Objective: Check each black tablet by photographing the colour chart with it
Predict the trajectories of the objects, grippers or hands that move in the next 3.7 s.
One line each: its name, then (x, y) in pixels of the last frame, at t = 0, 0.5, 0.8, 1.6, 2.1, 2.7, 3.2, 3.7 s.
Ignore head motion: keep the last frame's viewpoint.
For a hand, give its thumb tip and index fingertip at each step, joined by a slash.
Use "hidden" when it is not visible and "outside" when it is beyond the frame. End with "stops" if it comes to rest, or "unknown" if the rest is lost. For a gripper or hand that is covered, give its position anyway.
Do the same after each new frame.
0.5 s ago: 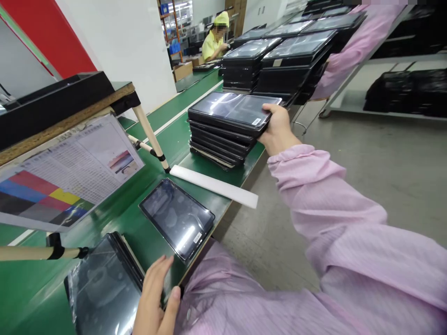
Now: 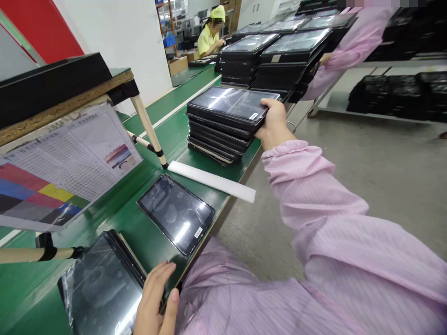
black tablet with white label: hidden (232, 107) (232, 107) (233, 105) (238, 91) stops
stack of tablets in black trays: (222, 136) (222, 136) (222, 136) (222, 134) (228, 121) stops
left hand: (173, 288)/(174, 269) (173, 293)/(176, 275) (176, 295)/(180, 277) unknown

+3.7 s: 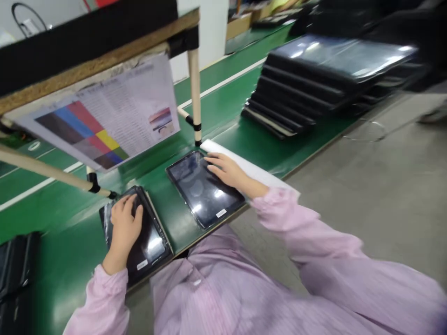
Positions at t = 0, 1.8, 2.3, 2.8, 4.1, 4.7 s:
white foam strip: (250, 169) (190, 184) (187, 191) (199, 189) hidden (239, 179)
left hand: (138, 206)/(135, 197) (131, 279)/(135, 262) (137, 277)/(138, 259) (167, 267)/(170, 250) (148, 265)/(152, 254) (135, 272)/(110, 250)
right hand: (207, 167)/(201, 161) (213, 190)/(195, 177) (203, 190)/(183, 187) (210, 189)/(199, 187) unknown

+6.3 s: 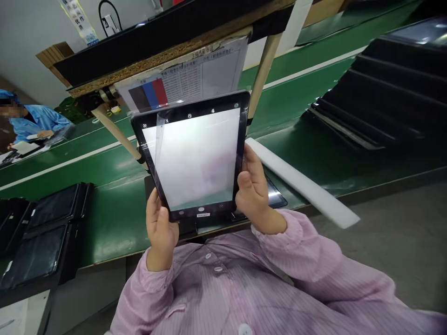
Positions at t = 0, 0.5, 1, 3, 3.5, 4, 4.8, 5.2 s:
black tablet with white label: (194, 158) (192, 160) (189, 162) (147, 216) stops
black tablet with white label: (272, 194) (272, 194) (272, 194) hidden (184, 175) (189, 162) (182, 163) (191, 174)
left hand: (166, 206)/(156, 188) (205, 206)/(153, 186) (168, 209)/(155, 189) unknown
right hand: (241, 171)/(236, 143) (236, 154)/(210, 152) (236, 157)/(210, 147) unknown

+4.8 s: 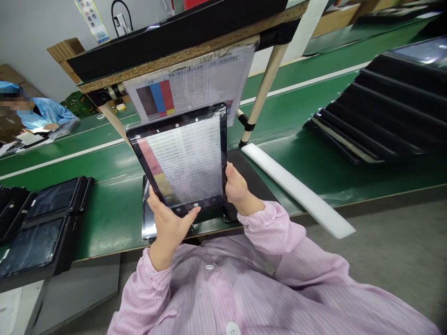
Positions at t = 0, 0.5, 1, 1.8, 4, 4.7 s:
black tablet with white label: (183, 163) (192, 173) (229, 179) (235, 180) (215, 178) (164, 202)
left hand: (197, 205)/(150, 185) (158, 194)/(148, 178) (196, 188)/(185, 175) (193, 211)/(193, 199) (203, 206)/(193, 186) (140, 212)/(144, 200)
right hand: (228, 160)/(201, 159) (242, 167)/(227, 129) (280, 137)/(250, 126) (238, 180)/(230, 177) (242, 174)/(238, 158) (177, 190)/(181, 181)

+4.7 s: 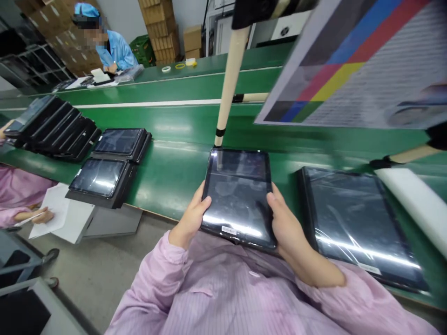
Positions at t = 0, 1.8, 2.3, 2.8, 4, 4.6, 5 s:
white foam strip: (423, 205) (423, 205) (423, 205) (423, 205) (404, 235) (398, 221) (366, 210)
black tablet with white label: (237, 195) (169, 176) stops
left hand: (211, 195)/(209, 180) (257, 164)/(253, 157) (242, 201)/(243, 195) (216, 228)/(229, 218) (243, 235)/(257, 226) (232, 237)/(243, 229) (224, 232)/(230, 220)
right hand: (268, 191)/(266, 178) (356, 194)/(378, 185) (380, 196)/(381, 184) (421, 272)/(384, 258) (392, 263)/(362, 230) (379, 237)/(354, 207) (359, 225)/(339, 198)

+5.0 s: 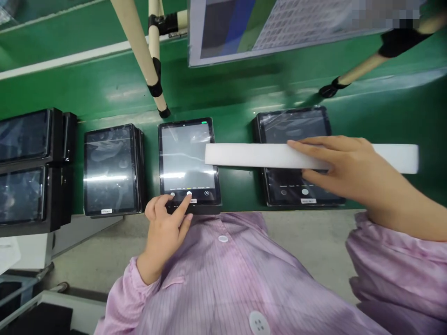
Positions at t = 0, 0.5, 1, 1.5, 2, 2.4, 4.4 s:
white foam strip: (311, 156) (308, 155) (297, 156) (402, 172) (442, 193) outside outside
left hand: (185, 212)/(189, 197) (183, 217)/(189, 204) (191, 214)/(197, 205) (234, 213)/(243, 205) (307, 209)/(326, 196) (273, 211)/(286, 200) (169, 181)/(169, 171)
right hand: (303, 164)/(287, 141) (304, 164)/(290, 139) (300, 165)/(291, 141) (395, 183)/(393, 153) (431, 204)/(429, 176) (429, 205)/(429, 175) (282, 184)/(273, 155)

